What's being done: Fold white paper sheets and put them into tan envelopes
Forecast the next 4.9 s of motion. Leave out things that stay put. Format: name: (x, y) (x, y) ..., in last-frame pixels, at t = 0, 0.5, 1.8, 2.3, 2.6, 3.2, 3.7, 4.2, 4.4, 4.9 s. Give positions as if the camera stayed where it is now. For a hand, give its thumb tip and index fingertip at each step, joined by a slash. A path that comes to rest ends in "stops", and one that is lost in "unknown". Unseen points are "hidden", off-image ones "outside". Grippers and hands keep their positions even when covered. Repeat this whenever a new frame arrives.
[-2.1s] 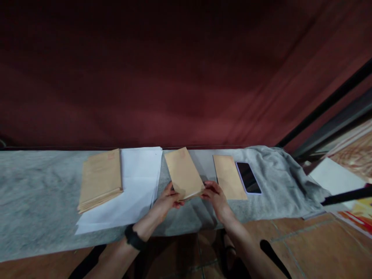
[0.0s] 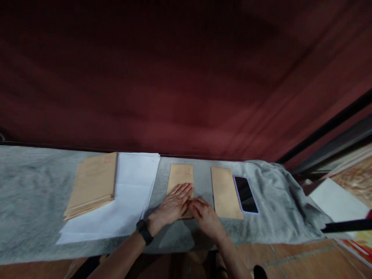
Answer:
left hand: (188, 203)/(194, 191) (187, 226)/(194, 208) (187, 224)/(193, 213) (182, 223)/(193, 217) (182, 222)/(192, 217) (180, 222)/(193, 216) (179, 224)/(189, 221) (175, 220)/(184, 217) (174, 218)/(183, 214) (178, 229)/(187, 217)
right hand: (192, 206)/(188, 210) (186, 191)/(184, 180) (186, 198)/(185, 185) (187, 199)/(185, 184) (182, 179)/(182, 168) (181, 198)/(178, 185) (182, 215)/(178, 201) (184, 219)/(179, 209) (186, 217)/(179, 209) (189, 213)/(182, 204)

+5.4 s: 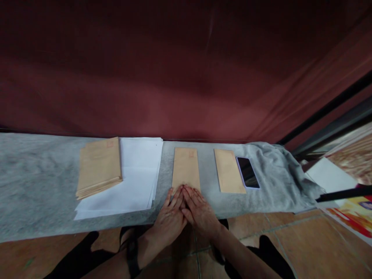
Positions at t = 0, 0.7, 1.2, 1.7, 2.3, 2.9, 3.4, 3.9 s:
tan envelope: (186, 170) (185, 171) (185, 171) (186, 170) (185, 170) (202, 164) (194, 172) (192, 172)
left hand: (184, 212)/(189, 193) (184, 210)/(179, 188) (190, 212)/(195, 193) (183, 208)/(184, 189) (177, 188)/(173, 171) (191, 184)/(187, 174) (185, 192)/(183, 177) (189, 187)/(191, 177)
right hand: (184, 209)/(183, 190) (193, 206)/(196, 188) (194, 206)/(193, 189) (191, 210)/(194, 191) (191, 200)/(191, 190) (203, 179)/(198, 182) (191, 194)/(186, 202) (196, 187)/(193, 192)

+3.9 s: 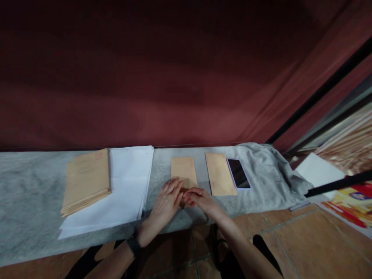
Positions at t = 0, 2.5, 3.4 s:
left hand: (180, 194)/(183, 183) (196, 221)/(200, 207) (194, 174)/(195, 164)
right hand: (187, 193)/(185, 199) (202, 174)/(195, 184) (198, 182)/(195, 180)

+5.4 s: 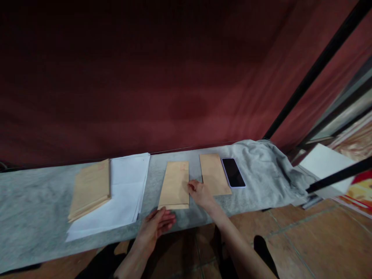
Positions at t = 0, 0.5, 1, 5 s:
left hand: (168, 209)/(167, 215) (183, 176)/(185, 168) (186, 188)/(190, 181) (182, 198)/(186, 186)

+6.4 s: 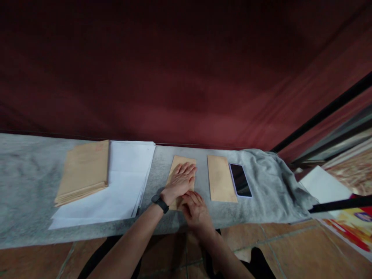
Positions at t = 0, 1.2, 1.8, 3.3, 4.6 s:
tan envelope: (182, 181) (182, 182) (180, 182) (181, 182) (222, 177)
left hand: (193, 177)/(197, 170) (175, 203)/(181, 190) (175, 205)/(179, 192) (168, 200)/(171, 183) (196, 204)/(198, 200)
right hand: (186, 207)/(181, 197) (191, 204)/(192, 188) (171, 225)/(179, 201) (173, 222)/(179, 200) (217, 191)/(218, 193)

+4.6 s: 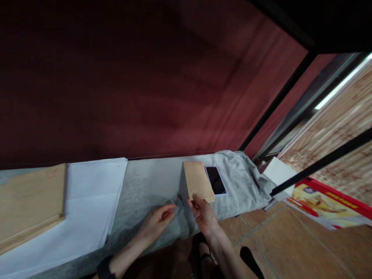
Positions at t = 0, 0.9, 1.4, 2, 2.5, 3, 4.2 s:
left hand: (175, 214)/(177, 210) (171, 214)/(176, 210) (167, 214)/(173, 209) (143, 207)/(146, 199) (110, 210)/(108, 205) (107, 208)/(112, 207) (119, 204)/(122, 202)
right hand: (194, 195)/(195, 197) (193, 207)/(191, 202) (187, 201)/(183, 198) (188, 198)/(184, 195) (173, 204)/(169, 201) (167, 205)/(164, 204) (149, 208)/(148, 211)

